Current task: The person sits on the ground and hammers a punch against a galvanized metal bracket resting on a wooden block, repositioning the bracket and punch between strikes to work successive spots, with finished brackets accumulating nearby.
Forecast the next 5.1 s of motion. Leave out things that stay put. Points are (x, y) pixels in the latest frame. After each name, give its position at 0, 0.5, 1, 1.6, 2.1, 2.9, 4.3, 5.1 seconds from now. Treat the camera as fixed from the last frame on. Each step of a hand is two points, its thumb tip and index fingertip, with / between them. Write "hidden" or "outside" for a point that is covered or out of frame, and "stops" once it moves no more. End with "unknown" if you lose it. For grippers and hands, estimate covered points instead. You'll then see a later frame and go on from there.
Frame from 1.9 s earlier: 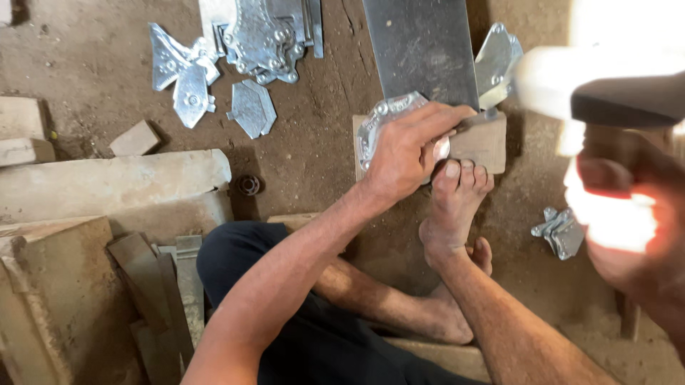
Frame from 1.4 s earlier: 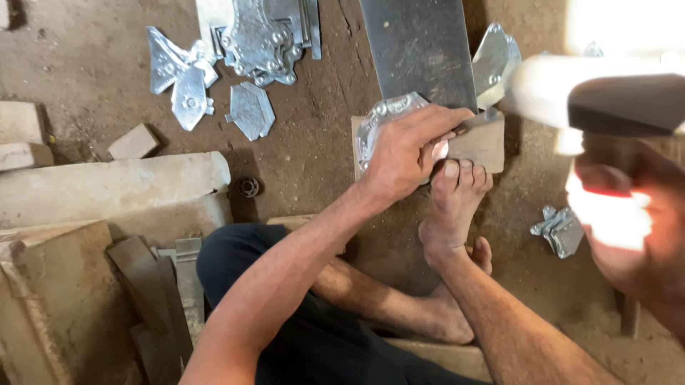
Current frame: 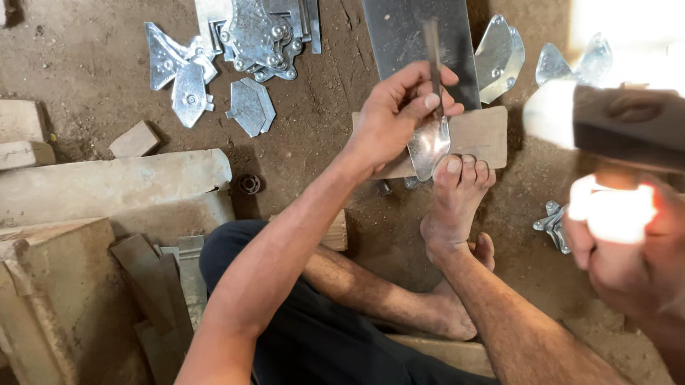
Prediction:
steel hammer with wooden handle: (615, 155) (638, 152) (607, 156) (555, 191) (545, 220) (509, 201) (607, 137) (635, 151)
steel punch rod: (435, 70) (468, 119) (474, 123) (405, 45) (431, 75) (470, 81) (470, 124) (473, 132)
flat wooden block: (444, 141) (444, 141) (444, 141) (444, 141) (464, 115) (447, 117) stops
V-shaped galvanized bracket: (420, 134) (397, 113) (399, 110) (426, 121) (436, 119) (408, 115) (390, 107) (392, 108)
left hand: (448, 96)/(465, 78) (452, 128)/(468, 108) (454, 134)/(467, 112) (435, 94)/(435, 71) (461, 135)/(419, 100) (460, 99)/(480, 81) (448, 131)/(469, 108) (454, 132)/(476, 111)
right hand: (437, 190)/(446, 150) (439, 190)/(447, 151) (439, 186)/(447, 150) (451, 182)/(461, 149) (510, 94)/(506, 94) (500, 208)/(518, 195) (437, 177)/(446, 147) (439, 176)/(445, 148)

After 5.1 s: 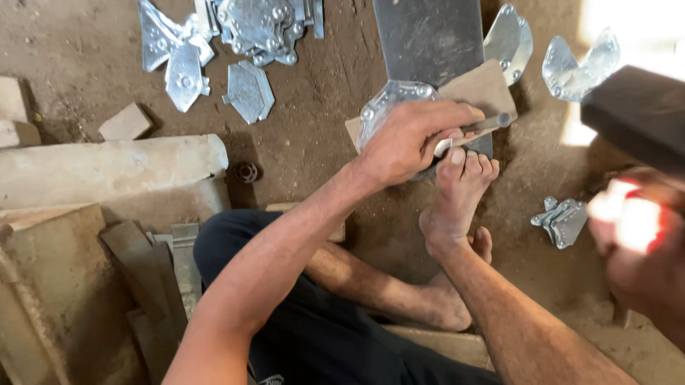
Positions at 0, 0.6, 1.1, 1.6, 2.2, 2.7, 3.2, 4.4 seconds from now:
steel hammer with wooden handle: (648, 155) (592, 155) (638, 163) (643, 140) (585, 136) (543, 208) stops
steel punch rod: (479, 128) (469, 129) (467, 93) (474, 117) (481, 120) (435, 68) (412, 26) (426, 55)
V-shaped galvanized bracket: (396, 101) (393, 98) (387, 97) (393, 97) (399, 96) (438, 104) (468, 73) (488, 71)
left hand: (460, 128)/(483, 106) (459, 132)/(484, 111) (462, 105)/(480, 91) (465, 126)/(480, 103) (460, 118)/(482, 103) (439, 127)/(418, 80) (439, 84)/(411, 65) (460, 95)/(426, 92)
right hand: (440, 172)/(448, 144) (437, 176)/(444, 144) (563, 219)/(574, 182) (575, 214)/(573, 189) (573, 198)/(574, 209) (543, 104)/(557, 77) (516, 72)/(532, 35) (521, 67)/(533, 37)

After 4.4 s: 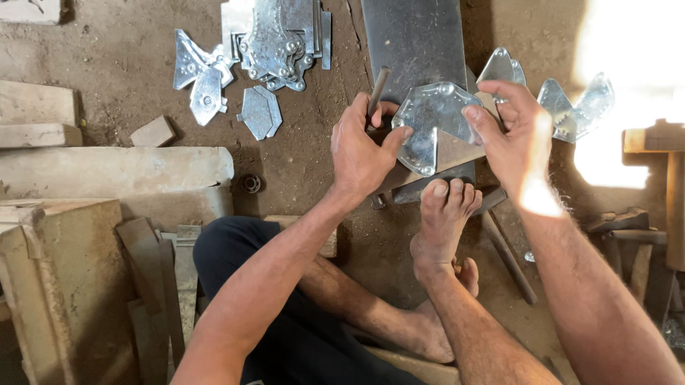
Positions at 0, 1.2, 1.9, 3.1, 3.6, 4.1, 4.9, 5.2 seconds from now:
steel hammer with wooden handle: (501, 244) (515, 218) (585, 190) (503, 173) (550, 227) (561, 227) (538, 191) (501, 176)
steel punch rod: (376, 94) (431, 129) (425, 143) (424, 134) (426, 73) (393, 68) (436, 139) (427, 142)
V-shaped galvanized bracket: (433, 111) (422, 104) (422, 104) (422, 104) (421, 112) (393, 151) stops
left hand: (409, 130)/(375, 126) (420, 134)/(436, 120) (418, 145)/(435, 127) (413, 138)/(432, 121) (413, 120)/(408, 87) (410, 112)/(404, 88) (419, 141)/(440, 127) (419, 142)/(441, 127)
right hand: (468, 109)/(479, 83) (514, 240)/(520, 231) (536, 231)/(537, 211) (527, 240)/(531, 203) (543, 291)/(530, 257) (552, 286)/(539, 251) (556, 275)/(544, 238) (527, 249)/(528, 212)

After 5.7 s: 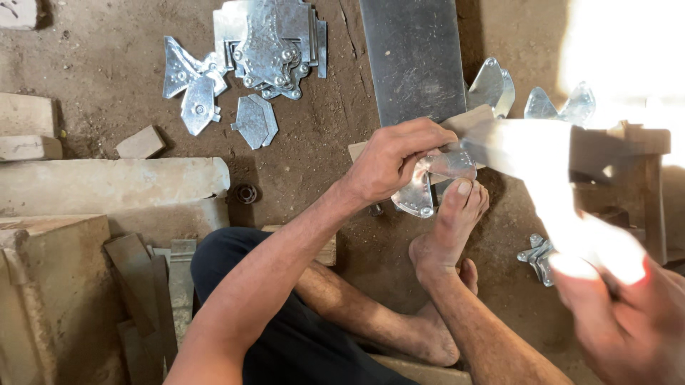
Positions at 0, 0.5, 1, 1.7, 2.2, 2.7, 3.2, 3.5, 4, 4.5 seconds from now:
steel hammer with wooden handle: (552, 190) (594, 233) (602, 239) (601, 235) (570, 231) (570, 225) (618, 240) (543, 208) (556, 238) (548, 268)
steel punch rod: (447, 148) (432, 102) (446, 128) (436, 117) (433, 135) (435, 158) (435, 153) (434, 151) (396, 96) (416, 119)
V-shaped galvanized bracket: (426, 169) (426, 169) (445, 169) (443, 171) (427, 180) (427, 180) (427, 180) (427, 180) (427, 180) (446, 173)
left hand: (424, 150)/(453, 134) (424, 121)/(442, 107) (423, 177)/(426, 138) (430, 162)/(426, 123) (427, 146)/(442, 138) (417, 163)/(438, 145) (411, 159)/(437, 139) (410, 157)/(435, 138) (395, 110)/(407, 95) (412, 160)/(404, 137)
right hand: (563, 259)/(557, 228) (568, 277)/(553, 267) (584, 293)/(559, 263) (586, 289)/(563, 261) (563, 284)/(547, 256) (554, 279)/(550, 246) (561, 270)/(561, 232) (539, 255)/(544, 219) (540, 266)/(549, 247) (481, 171)/(494, 140)

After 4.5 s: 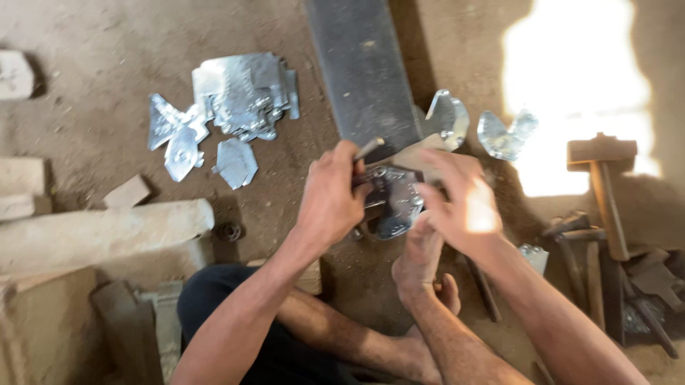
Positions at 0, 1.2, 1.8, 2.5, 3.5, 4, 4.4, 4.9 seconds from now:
steel hammer with wooden handle: (482, 287) (482, 287) (482, 287) (482, 287) (476, 232) (519, 227) (481, 181) (536, 195)
steel punch rod: (364, 151) (382, 170) (324, 124) (391, 144) (379, 122) (406, 153) (407, 161) (414, 157)
flat wooden block: (415, 160) (415, 167) (395, 157) (426, 160) (416, 180) stops
V-shaped galvanized bracket: (394, 195) (515, 136) stops
V-shaped galvanized bracket: (442, 118) (449, 105) (489, 116) (392, 177) (390, 206) stops
left hand: (366, 186)/(355, 167) (388, 209)/(379, 160) (369, 155)/(340, 125) (406, 193)/(390, 145) (394, 147)/(391, 120) (402, 163)/(410, 145) (399, 169)/(409, 149) (398, 169)/(409, 150)
right hand: (426, 190)/(431, 162) (437, 113)/(455, 49) (528, 90)/(526, 81) (443, 164)/(461, 124) (464, 248)/(482, 234) (520, 259)/(519, 249) (541, 239)/(499, 225) (519, 239)/(516, 219)

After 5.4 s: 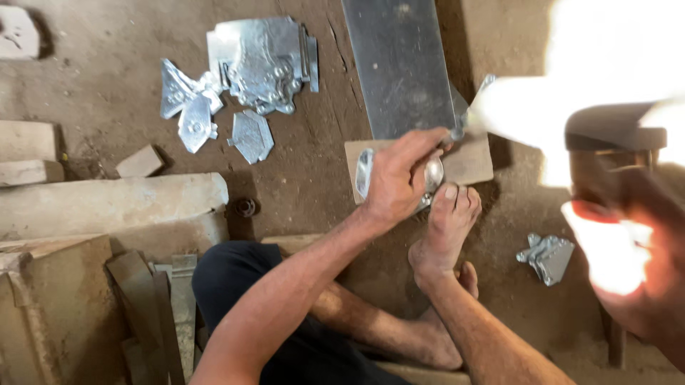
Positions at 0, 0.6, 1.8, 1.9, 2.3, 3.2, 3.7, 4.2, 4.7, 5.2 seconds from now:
steel hammer with wooden handle: (594, 160) (600, 176) (548, 168) (561, 179) (522, 163) (586, 204) (599, 241) (540, 228) (527, 189) (589, 196)
steel punch rod: (448, 139) (449, 142) (432, 132) (424, 120) (438, 144) (425, 118) (398, 134) (454, 150) (454, 160) (460, 162)
V-shaped galvanized bracket: (412, 186) (412, 186) (412, 186) (412, 186) (412, 186) (412, 186) (415, 187) (411, 200) stops
left hand: (430, 152)/(443, 132) (434, 152)/(445, 132) (427, 143)/(443, 128) (425, 139)/(440, 126) (427, 152)/(443, 135) (425, 131)/(437, 112) (424, 163)/(389, 130) (442, 159)/(461, 145) (436, 167)/(457, 150) (434, 170)/(456, 152)
right hand: (566, 222)/(574, 206) (556, 238)/(561, 216) (560, 223)/(563, 217) (569, 228)/(564, 218) (547, 245)/(556, 229) (566, 253)/(547, 260) (580, 285)/(549, 288) (529, 260)/(518, 261) (559, 255)/(549, 258) (544, 247)/(541, 239)

